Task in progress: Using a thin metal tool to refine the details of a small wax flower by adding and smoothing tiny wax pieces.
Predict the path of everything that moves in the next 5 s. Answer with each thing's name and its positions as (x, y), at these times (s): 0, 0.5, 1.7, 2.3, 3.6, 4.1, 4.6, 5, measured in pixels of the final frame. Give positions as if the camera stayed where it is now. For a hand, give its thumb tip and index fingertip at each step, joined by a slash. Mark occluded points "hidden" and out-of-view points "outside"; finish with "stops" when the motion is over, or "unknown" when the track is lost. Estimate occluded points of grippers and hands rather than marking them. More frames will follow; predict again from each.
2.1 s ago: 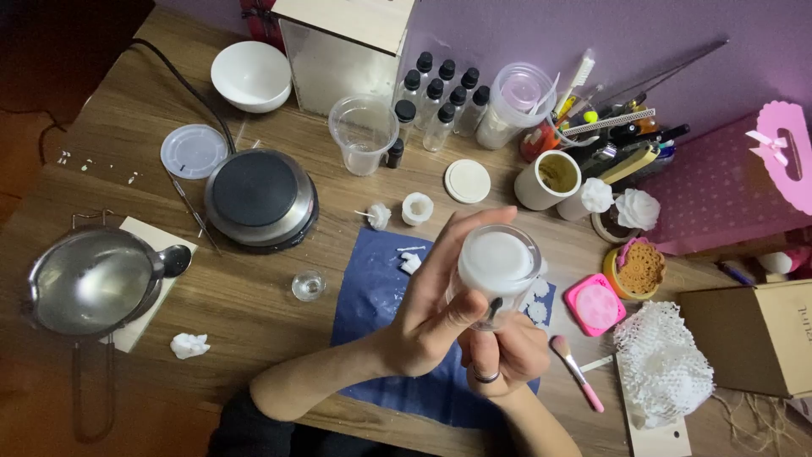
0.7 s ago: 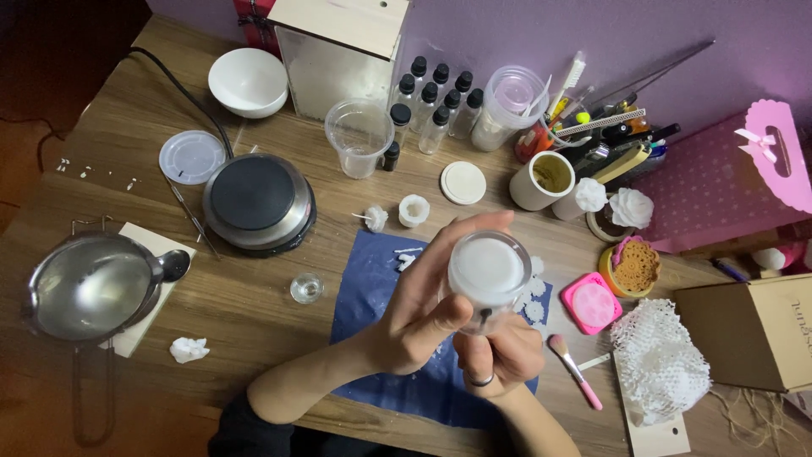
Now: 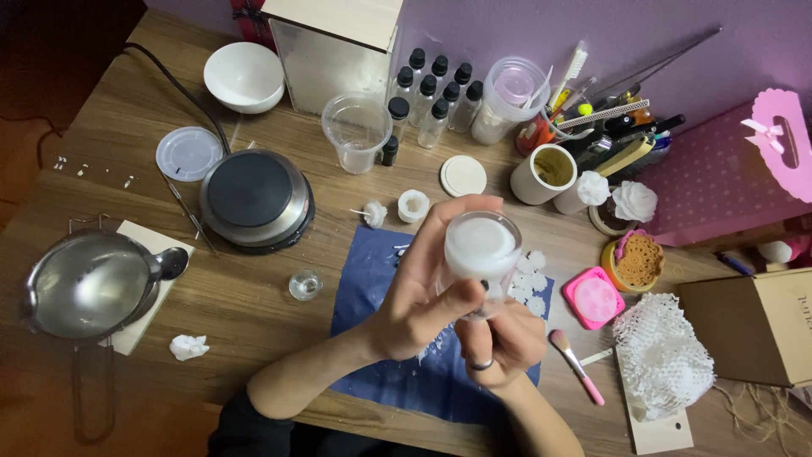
thin metal sculpting tool: (481, 305) (485, 313) (473, 309) (471, 321) (472, 323) (470, 312) stops
left hand: (478, 290)/(493, 204) (468, 293)/(506, 218) (452, 282)/(487, 209) (449, 290)/(495, 219) (463, 294)/(497, 214) (450, 280)/(488, 209) (465, 290)/(493, 211) (451, 283)/(487, 208)
right hand: (475, 311)/(472, 335) (476, 324)/(469, 354) (468, 322)/(462, 336) (467, 328)/(463, 348) (469, 331)/(468, 352) (467, 320)/(471, 345) stops

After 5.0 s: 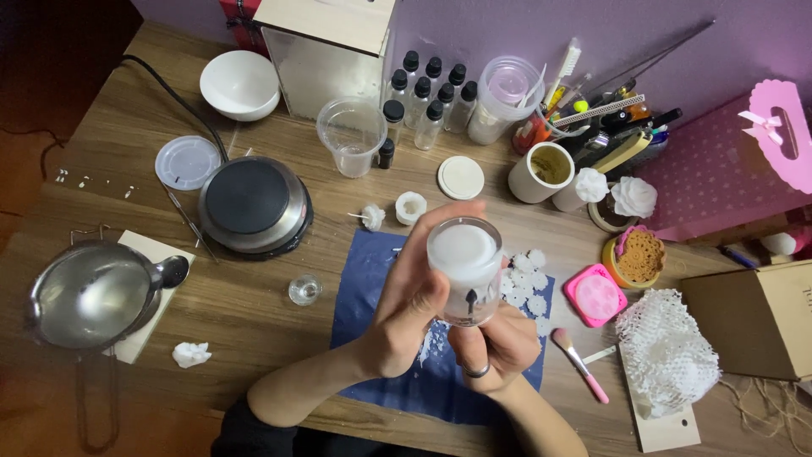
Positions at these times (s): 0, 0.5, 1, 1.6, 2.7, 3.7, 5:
clear glass jar with white wax: (464, 267) (467, 265) (472, 272) (470, 269) (468, 277) (476, 279) (466, 270)
left hand: (438, 284)/(477, 208) (449, 283)/(481, 208) (444, 288)/(488, 210) (448, 288)/(480, 207) (448, 299)/(481, 212) stops
right hand: (462, 320)/(468, 348) (466, 314)/(469, 344) (464, 327)/(464, 351) (467, 326)/(465, 354) (464, 335)/(461, 356) (470, 340)/(461, 363) (464, 320)/(464, 343)

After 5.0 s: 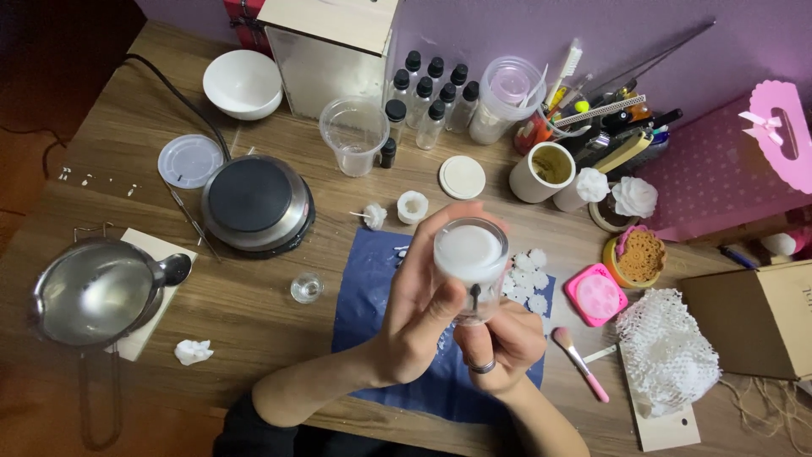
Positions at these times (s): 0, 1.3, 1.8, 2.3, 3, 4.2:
clear glass jar with white wax: (471, 267) (467, 260) (480, 270) (483, 275) (483, 274) (488, 288)
thin metal sculpting tool: (476, 306) (475, 299) (480, 315) (479, 318) (477, 313) (482, 333)
left hand: (457, 291)/(476, 206) (444, 273)/(472, 201) (452, 284)/(488, 204) (460, 296)/(491, 211) (468, 296)/(502, 206) (470, 318)/(505, 239)
right hand: (467, 317)/(466, 340) (469, 317)/(468, 344) (473, 321)/(468, 357) (476, 329)/(472, 356) (476, 329)/(469, 349) (479, 338)/(476, 361)

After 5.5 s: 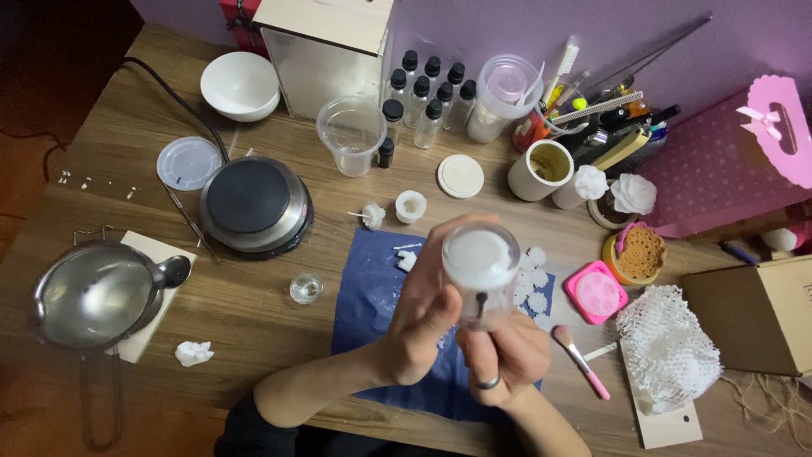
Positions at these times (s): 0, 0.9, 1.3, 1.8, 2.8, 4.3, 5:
clear glass jar with white wax: (480, 272) (484, 281) (500, 297) (484, 275) (493, 288) (474, 284) (478, 275)
thin metal sculpting tool: (480, 314) (486, 325) (488, 343) (487, 313) (486, 329) (474, 327) (480, 314)
left hand: (449, 296)/(486, 221) (468, 316)/(476, 231) (486, 340)/(517, 249) (481, 314)/(487, 233) (471, 323)/(503, 228) (468, 345)/(506, 269) (460, 312)/(490, 264)
right hand: (476, 330)/(468, 346) (478, 335)/(463, 345) (484, 349)/(485, 365) (482, 328)/(477, 342) (485, 343)/(478, 365) (483, 342)/(475, 353) (482, 334)/(465, 331)

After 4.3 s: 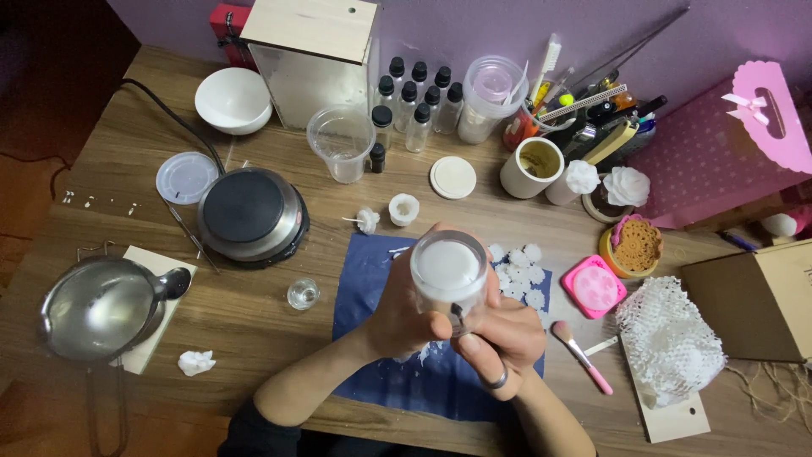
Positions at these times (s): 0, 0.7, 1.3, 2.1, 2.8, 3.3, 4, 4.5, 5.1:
clear glass jar with white wax: (449, 278) (450, 268) (455, 274) (462, 276) (466, 278) (457, 270) (453, 279) (440, 269) (444, 270)
thin metal sculpting tool: (459, 322) (465, 309) (462, 314) (471, 321) (471, 324) (478, 306) (470, 318) (466, 300) (461, 308)
left hand: (439, 336)/(484, 262) (427, 303)/(467, 258) (440, 313)/(473, 256) (460, 323)/(475, 239) (449, 318)/(469, 242) (448, 314)/(462, 230) (472, 330)/(477, 248) (458, 307)/(463, 258) (441, 305)/(469, 263)
right hand: (467, 336)/(462, 348) (466, 329)/(452, 326) (462, 330)/(452, 329) (469, 335)/(468, 342) (470, 332)/(465, 344) (475, 320)/(482, 329) (469, 332)/(483, 353) (469, 323)/(459, 316) (458, 324)/(456, 340)

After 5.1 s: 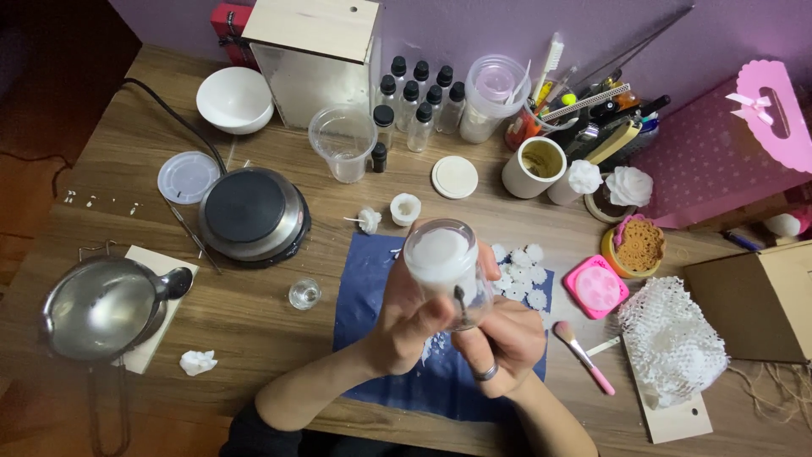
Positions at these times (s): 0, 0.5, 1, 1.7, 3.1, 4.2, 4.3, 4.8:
thin metal sculpting tool: (463, 307) (460, 318) (464, 313) (470, 333) (467, 323) (472, 321) stops
left hand: (445, 305)/(472, 263) (470, 321)/(471, 249) (445, 320)/(458, 239) (457, 327)/(453, 232) (455, 333)/(457, 241) (446, 319)/(458, 228) (446, 323)/(456, 231) (450, 331)/(449, 232)
right hand: (461, 324)/(458, 339) (463, 332)/(479, 351) (466, 321)/(465, 332) (456, 337)/(447, 339) (464, 337)/(472, 348) (468, 330)/(483, 352) (471, 328)/(484, 353) (471, 328)/(470, 341)

